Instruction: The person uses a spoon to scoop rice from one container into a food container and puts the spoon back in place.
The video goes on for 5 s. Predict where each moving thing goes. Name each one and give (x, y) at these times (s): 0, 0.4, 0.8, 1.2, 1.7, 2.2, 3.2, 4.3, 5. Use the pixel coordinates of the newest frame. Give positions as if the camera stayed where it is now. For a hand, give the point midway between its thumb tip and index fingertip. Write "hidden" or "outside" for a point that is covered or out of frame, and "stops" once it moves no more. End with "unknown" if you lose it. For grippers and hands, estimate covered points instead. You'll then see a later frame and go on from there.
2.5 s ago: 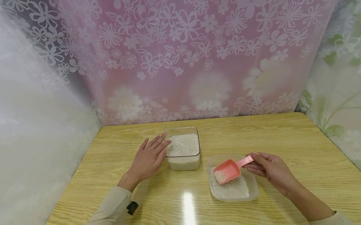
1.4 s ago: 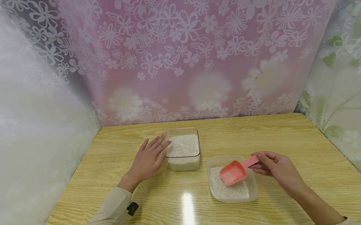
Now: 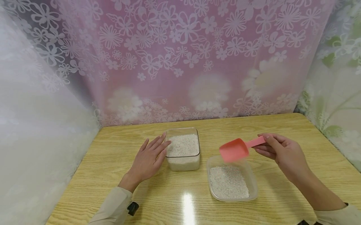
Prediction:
pink plastic scoop: (239, 149) (220, 134) (201, 132) (189, 140) (184, 146) (183, 146) (193, 139) (238, 149) (246, 162)
right hand: (264, 136) (245, 123) (224, 121) (207, 125) (199, 132) (201, 131) (215, 129) (262, 142) (270, 151)

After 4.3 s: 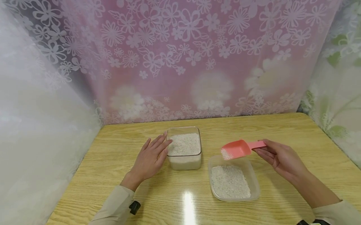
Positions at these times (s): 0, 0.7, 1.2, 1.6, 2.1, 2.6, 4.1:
pink plastic scoop: (241, 149) (249, 161) (251, 164) (252, 164) (252, 169) (252, 164) (200, 136)
right hand: (264, 142) (273, 151) (275, 151) (276, 150) (271, 154) (274, 149) (220, 123)

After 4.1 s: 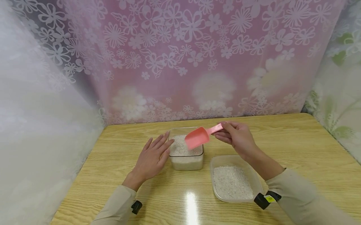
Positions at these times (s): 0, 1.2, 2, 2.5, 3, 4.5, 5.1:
pink plastic scoop: (201, 136) (188, 145) (186, 146) (187, 144) (193, 142) (234, 158) (244, 175)
right hand: (222, 123) (204, 131) (204, 132) (207, 132) (215, 132) (258, 148) (268, 162)

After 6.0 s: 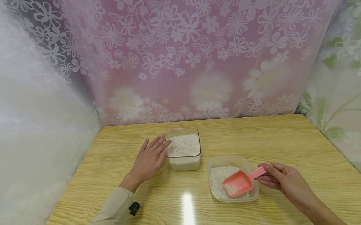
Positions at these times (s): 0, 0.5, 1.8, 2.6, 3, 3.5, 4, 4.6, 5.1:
pink plastic scoop: (243, 182) (243, 183) (248, 172) (229, 137) (210, 131) (196, 135) (191, 139) (191, 142) (191, 142)
right hand: (265, 165) (264, 164) (268, 156) (257, 126) (235, 122) (219, 126) (213, 129) (212, 131) (211, 132)

